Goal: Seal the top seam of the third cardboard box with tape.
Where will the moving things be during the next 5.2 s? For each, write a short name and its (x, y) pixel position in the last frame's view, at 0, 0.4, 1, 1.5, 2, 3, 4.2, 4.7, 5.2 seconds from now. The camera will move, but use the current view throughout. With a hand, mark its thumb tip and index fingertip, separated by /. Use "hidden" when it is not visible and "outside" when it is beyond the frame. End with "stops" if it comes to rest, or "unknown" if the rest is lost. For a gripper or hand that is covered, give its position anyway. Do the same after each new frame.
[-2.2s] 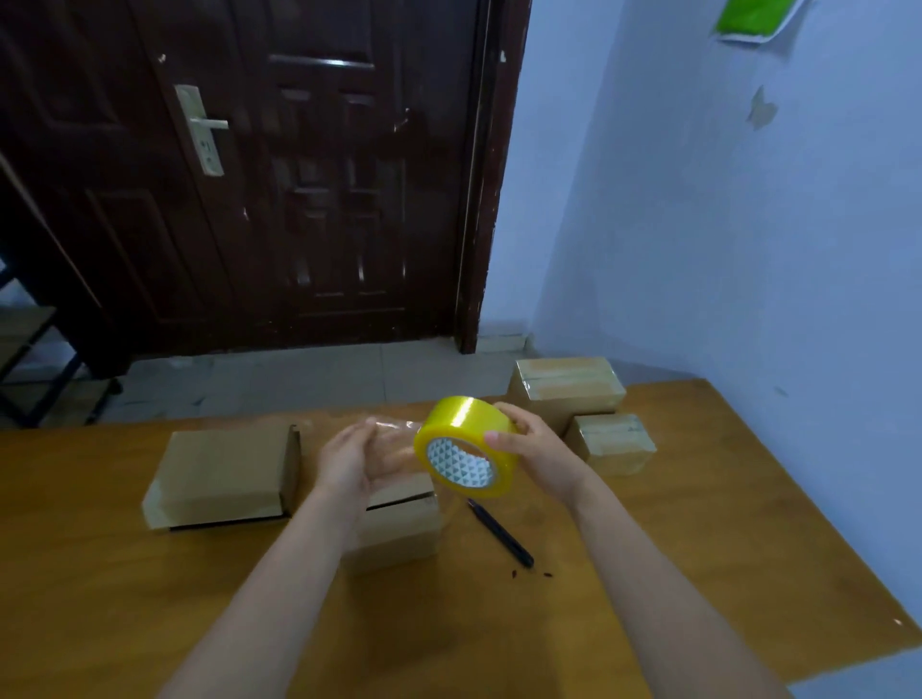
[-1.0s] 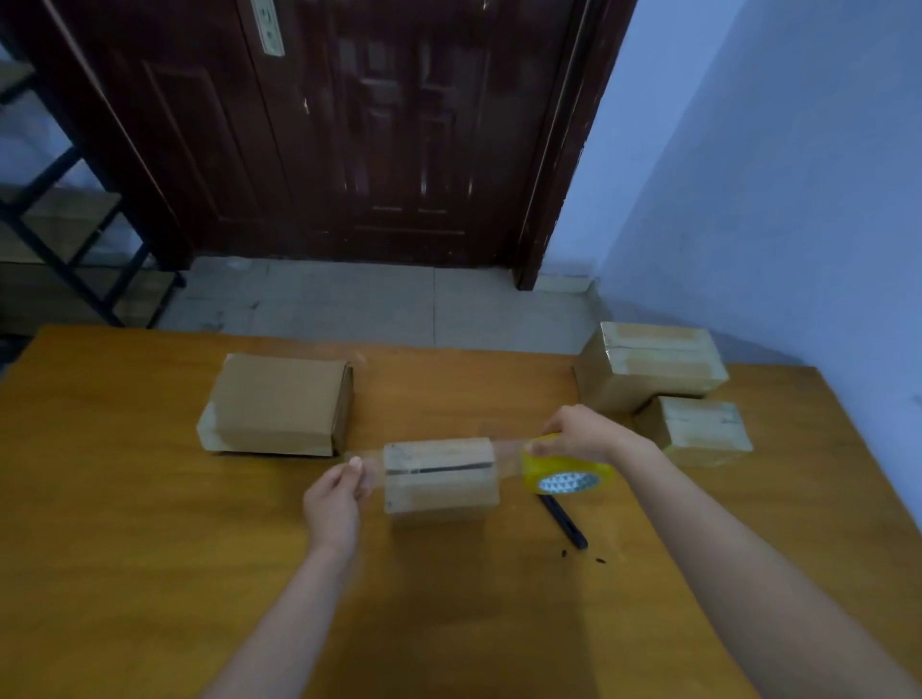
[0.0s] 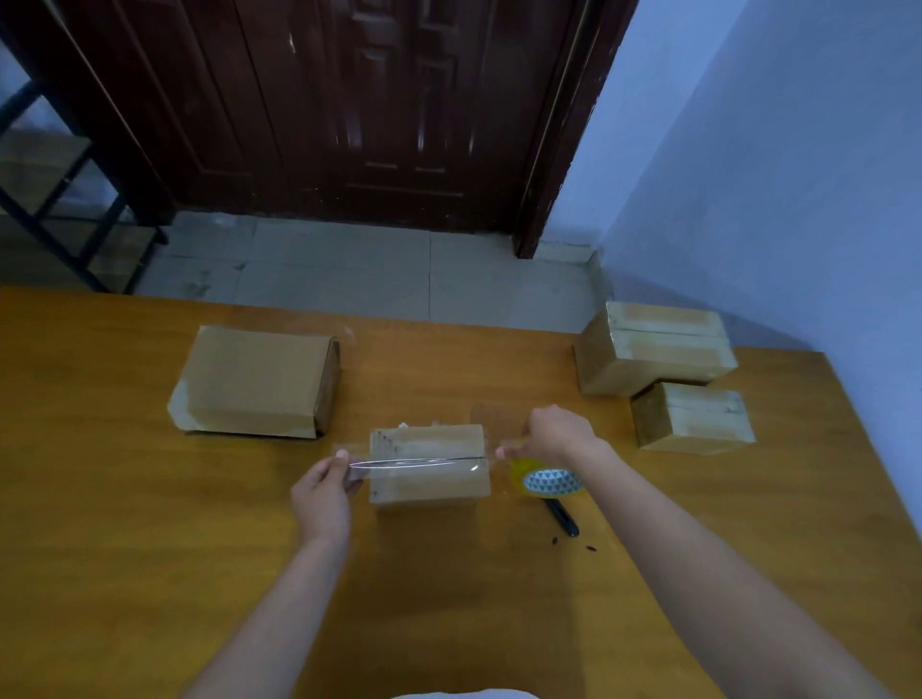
yellow roll of packing tape: (549, 476) (543, 477) (532, 484) (518, 534) (511, 560) (538, 593) (538, 593) (538, 593) (537, 602)
small cardboard box with printed corner: (429, 466) (429, 466) (428, 462) (422, 481) (407, 477) stops
black utility knife: (558, 512) (558, 512) (558, 512) (558, 512) (558, 512) (538, 483) (550, 487) (526, 498) (526, 498)
left hand: (344, 455)/(357, 458) (346, 456)/(358, 462) (371, 457)/(378, 468) (339, 442)/(342, 437) (459, 495)/(428, 448) (520, 551)/(459, 482) (518, 547)/(456, 481) (514, 544)/(455, 483) (475, 516)/(462, 483)
right hand: (494, 451)/(534, 449) (491, 451)/(528, 443) (486, 452)/(515, 454) (474, 493)/(507, 493) (489, 537)/(500, 549) (537, 494)/(560, 478) (569, 500)/(560, 496) (497, 521)/(487, 524) (492, 554)/(482, 555)

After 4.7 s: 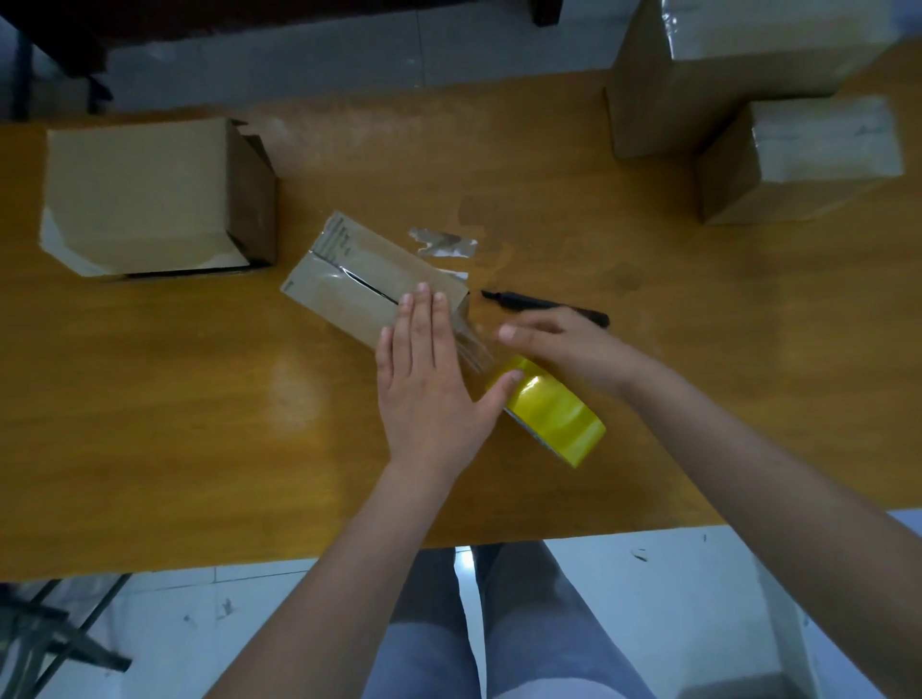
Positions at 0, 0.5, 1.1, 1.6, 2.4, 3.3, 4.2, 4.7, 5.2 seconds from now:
yellow roll of packing tape: (552, 412) (551, 422) (561, 431) (553, 411) (514, 344) (498, 251) (502, 436) (482, 428) (473, 423)
small cardboard box with printed corner: (375, 291) (375, 291) (375, 288) (372, 294) (395, 322) stops
left hand: (513, 358)/(429, 293) (455, 328)/(437, 291) (458, 321)/(436, 308) (467, 370)/(444, 264) (520, 239)/(492, 229) (455, 144)/(424, 182) (463, 216)/(462, 241) (441, 232)/(449, 243) (459, 233)/(446, 247)
right hand: (488, 332)/(482, 341) (488, 373)/(476, 377) (509, 368)/(497, 372) (520, 332)/(514, 341) (478, 237)/(466, 243) (464, 212)/(476, 228) (487, 345)/(516, 410) (473, 348)/(499, 416) (467, 354)/(486, 416)

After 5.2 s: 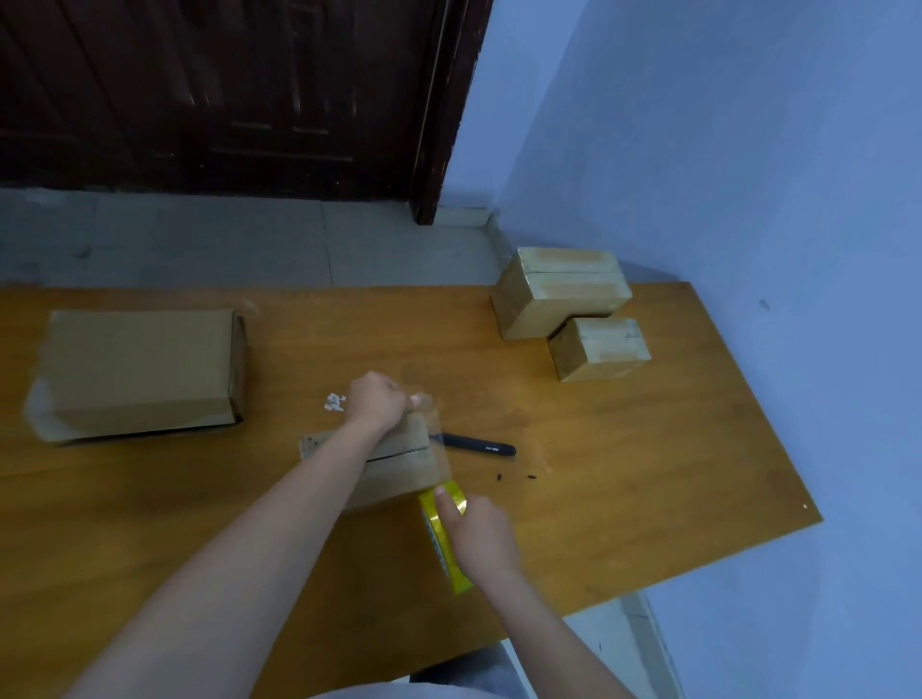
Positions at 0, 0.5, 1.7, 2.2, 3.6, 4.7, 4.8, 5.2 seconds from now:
yellow roll of packing tape: (448, 536) (445, 536) (416, 549) (420, 548) (420, 548) (420, 548) (420, 551) (435, 553)
small cardboard box with printed corner: (369, 463) (369, 463) (346, 452) (333, 450) stops
black utility knife: (474, 444) (474, 444) (474, 444) (463, 444) (494, 472) (502, 499) stops
left hand: (418, 395)/(405, 404) (409, 400)/(391, 412) (409, 457)/(406, 444) (424, 494)/(405, 444) (424, 501)/(405, 441) (413, 470)/(410, 442) (410, 468)/(408, 445) (406, 462)/(402, 439)
right hand: (439, 484)/(457, 530) (439, 484)/(454, 526) (421, 486)/(419, 525) (469, 458)/(477, 460) (497, 467)/(509, 473) (409, 502)/(399, 494) (410, 504)/(399, 495) (431, 508)/(418, 498)

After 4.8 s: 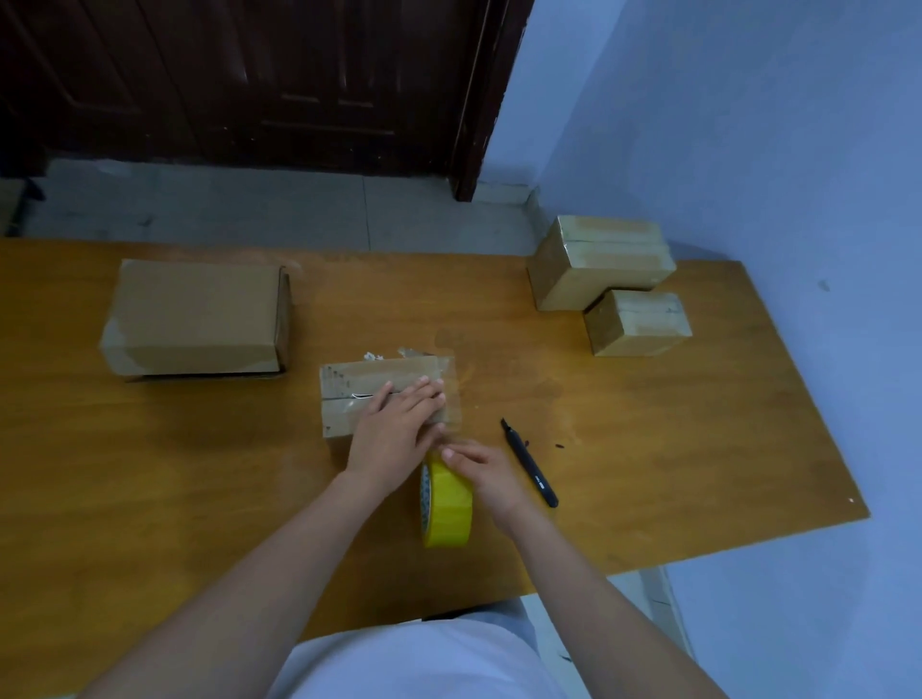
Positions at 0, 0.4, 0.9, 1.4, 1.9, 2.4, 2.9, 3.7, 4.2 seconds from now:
yellow roll of packing tape: (447, 502) (461, 503) (496, 516) (489, 469) (489, 448) (485, 439) stops
left hand: (441, 423)/(440, 402) (437, 418)/(434, 397) (417, 423)/(416, 399) (419, 423)/(417, 399) (418, 421)/(419, 399) (419, 422)/(419, 402) (419, 420)/(419, 391) (412, 435)/(416, 411) (405, 422)/(419, 395)
right hand: (439, 457)/(429, 448) (459, 462)/(447, 452) (468, 455)/(464, 470) (469, 382)/(469, 393) (461, 390)/(447, 375) (468, 390)/(459, 327) (448, 375)/(437, 375) (421, 366)/(413, 348) (419, 385)/(426, 393)

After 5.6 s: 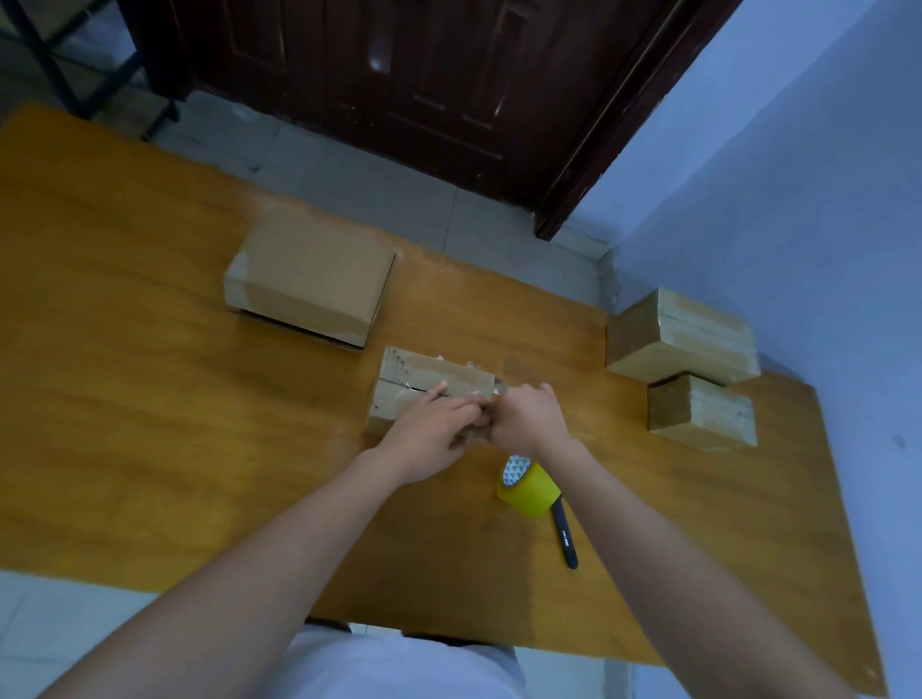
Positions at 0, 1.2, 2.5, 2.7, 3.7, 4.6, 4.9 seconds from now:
yellow roll of packing tape: (529, 483) (529, 483) (531, 497) (546, 487) (617, 418) (570, 482) (552, 534)
left hand: (468, 429)/(488, 411) (471, 427)/(464, 349) (550, 412)/(541, 379) (571, 439)/(558, 389) (598, 308)/(598, 318) (565, 347)/(563, 362) (544, 354)/(540, 376)
right hand: (487, 413)/(502, 424) (556, 396)/(543, 407) (561, 451)/(571, 443) (572, 456)/(584, 451) (634, 423)/(612, 408) (571, 446)/(570, 486) (552, 469)/(555, 495)

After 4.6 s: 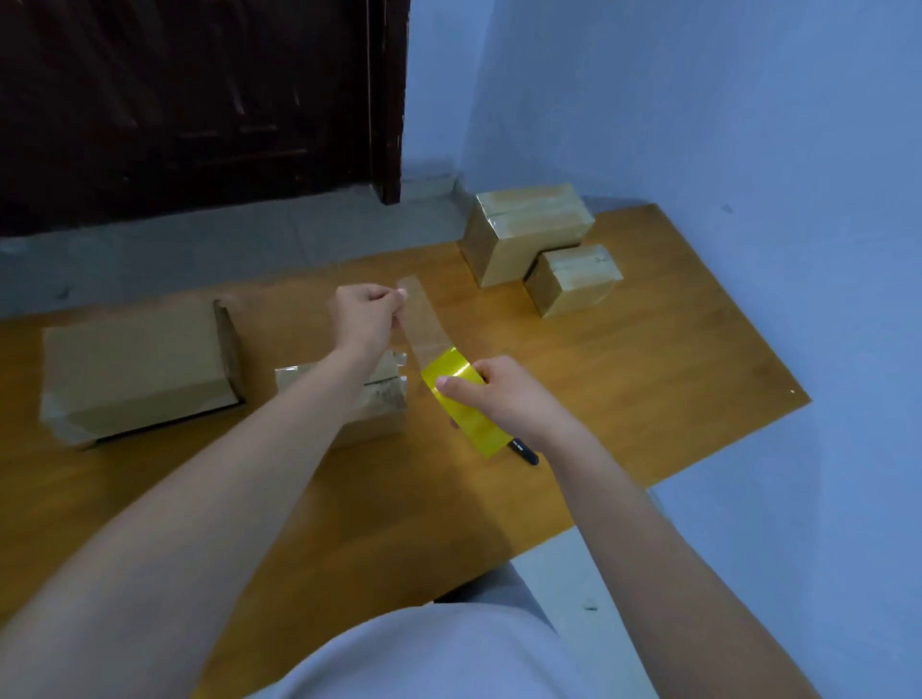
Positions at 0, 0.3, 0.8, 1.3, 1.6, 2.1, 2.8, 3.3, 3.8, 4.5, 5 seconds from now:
yellow roll of packing tape: (467, 402) (483, 449) (425, 463) (428, 464) (424, 462) (419, 451) (419, 452) (422, 476) (435, 488) stops
black utility knife: (520, 448) (520, 448) (520, 448) (520, 448) (520, 448) (520, 448) (520, 448) (520, 448) (520, 448) (472, 412) (466, 410)
left hand: (401, 295)/(406, 308) (393, 310)/(398, 331) (380, 319)/(374, 323) (381, 321)/(380, 329) (381, 321)/(378, 332) (373, 344)/(361, 353) (396, 392)/(394, 384) (375, 424)/(388, 392) (430, 439)/(393, 387) stops
right hand: (433, 376)/(462, 406) (445, 402)/(468, 420) (407, 443)/(404, 457) (414, 445)/(412, 464) (409, 444)/(408, 461) (398, 426)/(411, 431) (406, 434)/(405, 458) (411, 443)/(407, 473) (443, 426)/(429, 447) (475, 413)/(474, 411) (472, 409)/(475, 407)

